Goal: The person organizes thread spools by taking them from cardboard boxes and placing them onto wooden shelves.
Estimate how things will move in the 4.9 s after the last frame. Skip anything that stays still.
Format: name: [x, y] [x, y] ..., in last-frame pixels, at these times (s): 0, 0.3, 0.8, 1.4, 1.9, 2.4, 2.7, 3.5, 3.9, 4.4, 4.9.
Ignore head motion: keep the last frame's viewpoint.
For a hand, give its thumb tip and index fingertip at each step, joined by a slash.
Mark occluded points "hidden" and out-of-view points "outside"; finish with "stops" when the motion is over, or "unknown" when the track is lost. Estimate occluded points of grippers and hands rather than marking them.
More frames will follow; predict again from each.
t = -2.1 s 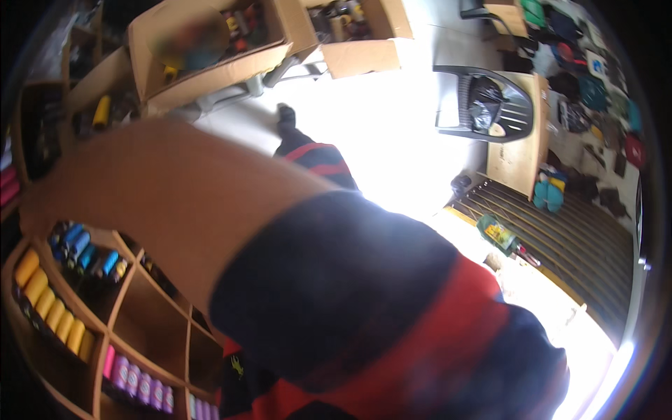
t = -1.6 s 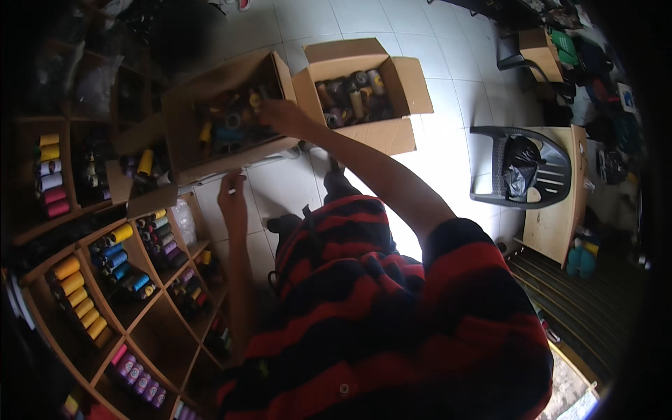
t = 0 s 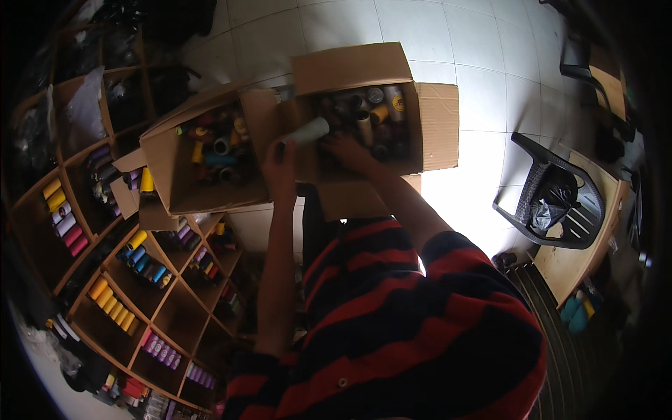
pale green thread spool: [307, 133] [309, 145] [299, 175] [294, 190] [299, 186] [357, 167] [339, 171] [292, 198] [291, 205] [256, 241] [243, 295]
dark green thread spool: hidden hidden hidden hidden hidden [358, 128] [354, 158] [303, 177] [300, 186] [248, 222] [225, 282]
navy thread spool: hidden hidden hidden hidden hidden hidden [370, 152] [316, 163] [314, 170] [253, 208] [226, 276]
purple thread spool: hidden hidden hidden hidden hidden hidden hidden hidden hidden [366, 111] [250, 224]
left hand: [292, 141]/[288, 139] [275, 149]/[283, 145] [265, 156]/[289, 157] [262, 173]/[286, 171] [297, 162]/[301, 161] [364, 158]/[366, 139] [331, 143]/[350, 133] [267, 177]/[293, 155] [266, 188]/[290, 166] [224, 229]/[236, 201] [217, 291]/[217, 271]
right hand: [334, 155]/[323, 144] [334, 153]/[328, 148] [347, 154]/[338, 150] [343, 149]/[332, 146] [346, 151]/[338, 142] [367, 113]/[358, 113] [368, 114]/[369, 106] [380, 140]/[374, 135] [372, 145]/[362, 143] [374, 108]/[384, 97] [218, 212]/[227, 212]

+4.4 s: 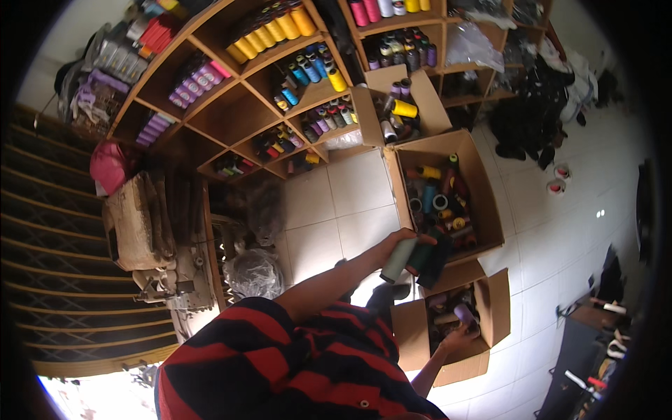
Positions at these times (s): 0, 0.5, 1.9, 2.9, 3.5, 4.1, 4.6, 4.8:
pale green thread spool: [398, 259] [327, 236] [291, 148] [296, 130] [295, 104] [309, 106] stops
dark green thread spool: [419, 255] [353, 221] [302, 133] [308, 118] [304, 92] stops
navy thread spool: [435, 262] [362, 228] [308, 127] [313, 112] [309, 86] [311, 78] stops
purple thread spool: [464, 314] [421, 259] [322, 102] [324, 73] [319, 71] hidden hidden hidden
left hand: [414, 232]/[434, 242] [334, 207]/[362, 212] [280, 131]/[299, 126] [288, 114]/[310, 112] [288, 88]/[307, 86] [305, 89]/[311, 93] stops
right hand: [468, 321]/[474, 324] [443, 239]/[430, 237] [318, 98]/[325, 89] [325, 71]/[323, 64] [318, 68]/[322, 61] [310, 77]/[311, 68] stops

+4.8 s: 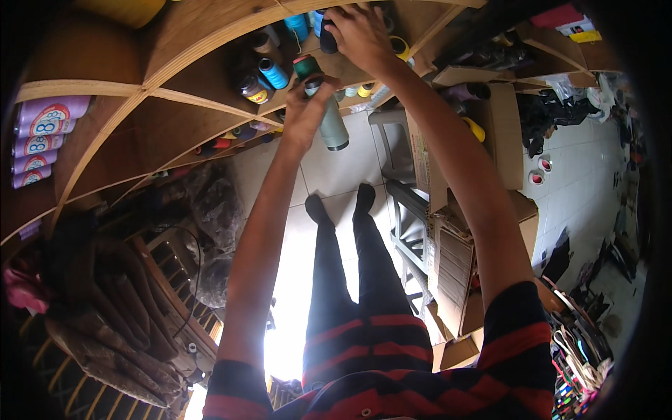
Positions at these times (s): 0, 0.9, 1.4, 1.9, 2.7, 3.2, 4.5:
pale green thread spool: [329, 118] [305, 115] [298, 51] [290, 47] [292, 46] [287, 43] [287, 43]
dark green thread spool: [309, 72] [305, 38] stops
left hand: [334, 82]/[337, 83] [316, 86]/[312, 91] [317, 42]/[294, 34] [288, 37]/[282, 16] [292, 32]/[292, 9] [308, 2]/[299, 9] [321, 14]/[312, 3]
right hand: [323, 34]/[326, 11] [296, 33]/[300, 23] [296, 10]/[302, 19] [306, 25]/[291, 6] [328, 10]/outside [302, 3]/[306, 7] outside

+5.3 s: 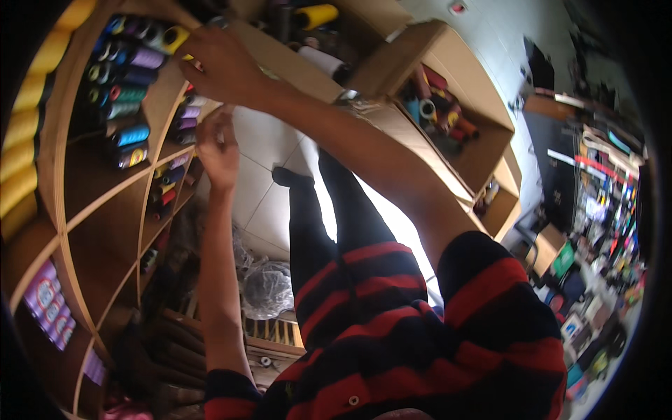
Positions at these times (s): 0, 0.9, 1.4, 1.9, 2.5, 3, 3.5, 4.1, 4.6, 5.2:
left hand: [225, 118]/[226, 109] [434, 141]/[427, 131] [412, 111]/[407, 94] [407, 133]/[411, 110] [400, 130]/[405, 116] [405, 131]/[406, 122] [404, 137]/[407, 116] [403, 135]/[404, 114] [389, 133]/[396, 111] [392, 138]/[398, 112]
right hand: [185, 70]/[182, 61] [482, 216]/[483, 211] [470, 205]/[468, 208] [462, 205]/[459, 207] [441, 196]/[441, 182] [458, 164]/[464, 152] [454, 168]/[461, 152] [449, 164]/[451, 153] stops

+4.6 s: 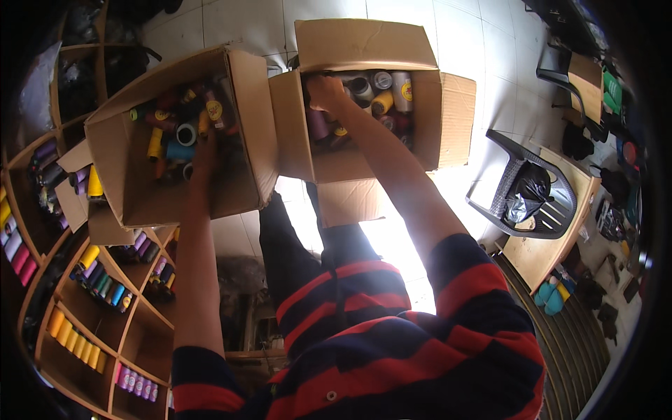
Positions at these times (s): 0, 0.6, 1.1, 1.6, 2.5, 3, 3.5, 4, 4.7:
purple thread spool: [318, 123] [318, 123] [318, 123] [318, 123] [416, 190] [400, 229] [375, 235] [404, 231] [339, 236]
tan thread spool: hidden hidden hidden hidden [440, 199] [420, 261] [399, 266] hidden hidden
grayish beige thread spool: hidden hidden hidden hidden hidden hidden hidden [351, 126] [295, 282]
left hand: [225, 148]/[211, 125] [228, 152]/[211, 126] [227, 152]/[211, 127] [228, 149]/[210, 125] [308, 107]/[312, 105] [303, 95]/[316, 76] [308, 99]/[307, 94] [348, 142]/[350, 118] [266, 283]/[269, 247]
right hand: [315, 101]/[314, 91] [318, 106]/[316, 94] [314, 95]/[319, 81] [326, 121]/[310, 107] [426, 204]/[427, 200] [411, 253]/[404, 248] [385, 257]/[380, 253] [421, 244]/[413, 241] [374, 211]/[366, 197]

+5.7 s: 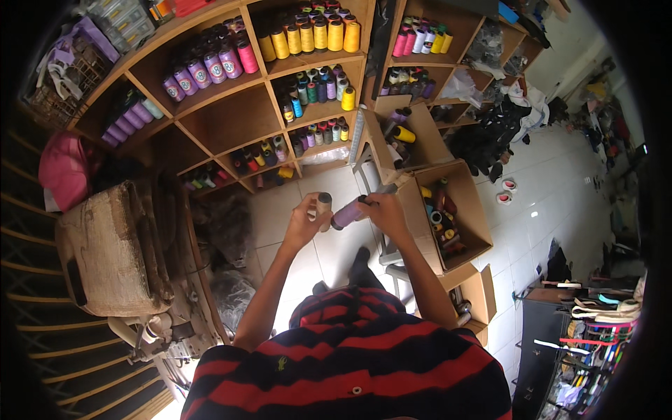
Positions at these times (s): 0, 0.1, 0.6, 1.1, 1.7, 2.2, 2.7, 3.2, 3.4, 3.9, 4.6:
purple thread spool: [350, 213] [348, 190] [345, 138] [335, 136] [322, 104] [315, 104] stops
tan thread spool: [385, 190] hidden hidden hidden hidden hidden [321, 101] stops
grayish beige thread spool: [323, 211] [320, 191] [315, 132] [300, 115] [305, 100] hidden hidden hidden hidden hidden hidden
left hand: [331, 216]/[324, 199] [326, 195]/[317, 179] [319, 135]/[313, 127] [303, 117]/[297, 112] [309, 102]/[304, 96] [309, 102]/[301, 94] [318, 105]/[313, 93] [316, 107]/[312, 95] [316, 105]/[313, 95] [316, 108]/[314, 90] [312, 110]/[310, 91]
right hand: [358, 206]/[366, 205] [356, 183]/[364, 183] [349, 133]/[356, 134] [338, 130]/[345, 132] [321, 98]/[328, 98] [315, 96]/[319, 95] [320, 96]/[318, 94] [324, 103]/[320, 90] [325, 101]/[324, 92] [327, 109]/[332, 97] [323, 109]/[330, 103]

